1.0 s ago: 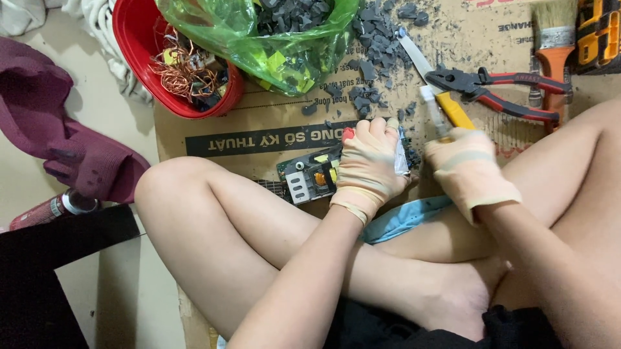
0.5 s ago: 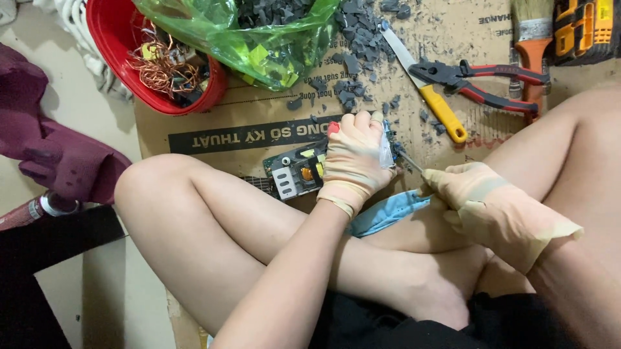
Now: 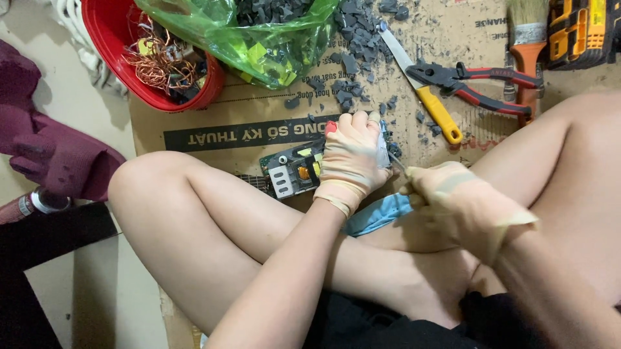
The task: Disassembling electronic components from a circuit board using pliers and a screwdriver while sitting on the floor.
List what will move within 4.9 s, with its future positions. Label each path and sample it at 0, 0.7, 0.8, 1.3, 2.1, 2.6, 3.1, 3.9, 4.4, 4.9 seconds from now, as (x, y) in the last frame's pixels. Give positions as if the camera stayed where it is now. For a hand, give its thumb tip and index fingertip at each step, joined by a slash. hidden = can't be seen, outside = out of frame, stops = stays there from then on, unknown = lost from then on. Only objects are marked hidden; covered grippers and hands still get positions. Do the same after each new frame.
wooden-handled screwdriver: (407, 174) (403, 178) (403, 178) (413, 174) (426, 163) (404, 167) (432, 160) (436, 160) (418, 172) (421, 168)
circuit board: (320, 164) (321, 163) (320, 163) (322, 161) (321, 159) (326, 158) (328, 156) (328, 149) stops
left hand: (386, 166)/(373, 121) (383, 167)/(373, 120) (384, 169)/(372, 116) (388, 169)/(374, 117) (392, 165)/(375, 120) (391, 160)/(377, 110) (396, 159)/(380, 113) (407, 153)/(383, 110) (405, 156)/(384, 109) (409, 157)/(382, 104)
right hand: (408, 183)/(405, 191) (404, 182)/(395, 198) (405, 184)/(396, 200) (415, 182)/(416, 196) (433, 172)/(439, 176) (390, 217)/(399, 189) (428, 165)/(417, 182) (433, 160)/(423, 184) (417, 171)/(417, 186) (420, 168)/(418, 177)

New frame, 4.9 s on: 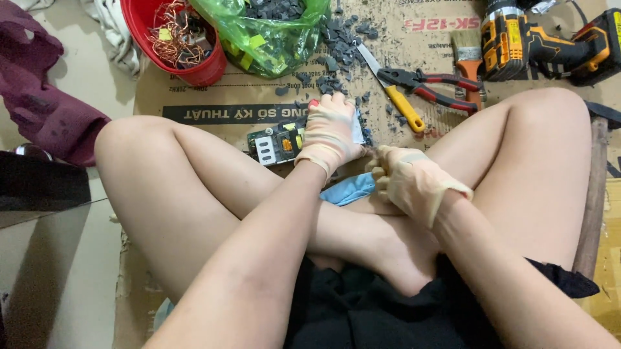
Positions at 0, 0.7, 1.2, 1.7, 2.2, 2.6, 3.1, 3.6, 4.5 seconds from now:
wooden-handled screwdriver: (376, 151) (378, 152) (378, 146) (381, 147) (380, 125) (393, 75) (374, 86) stops
red and black pliers: (423, 85) (423, 85) (423, 85) (423, 85) (423, 85) (423, 85) (419, 62) (424, 53) (432, 87)
circuit board: (301, 141) (304, 136) (306, 134) (306, 132) (306, 130) (308, 125) (299, 115) (303, 112) (307, 112)
left hand: (369, 154)/(346, 110) (366, 149)/(346, 108) (364, 144)/(347, 102) (369, 147)/(348, 101) (363, 144)/(337, 89) (359, 138)/(341, 98) (339, 125)/(326, 83) (342, 130)/(332, 72) (345, 132)/(336, 70)
right hand: (377, 153)/(375, 160) (384, 148)/(383, 152) (381, 144)/(375, 151) (385, 137)/(386, 147) (381, 130)/(376, 142) (394, 94)/(388, 101) (436, 92)/(449, 66) (439, 86)/(440, 83) (450, 102)/(454, 92)

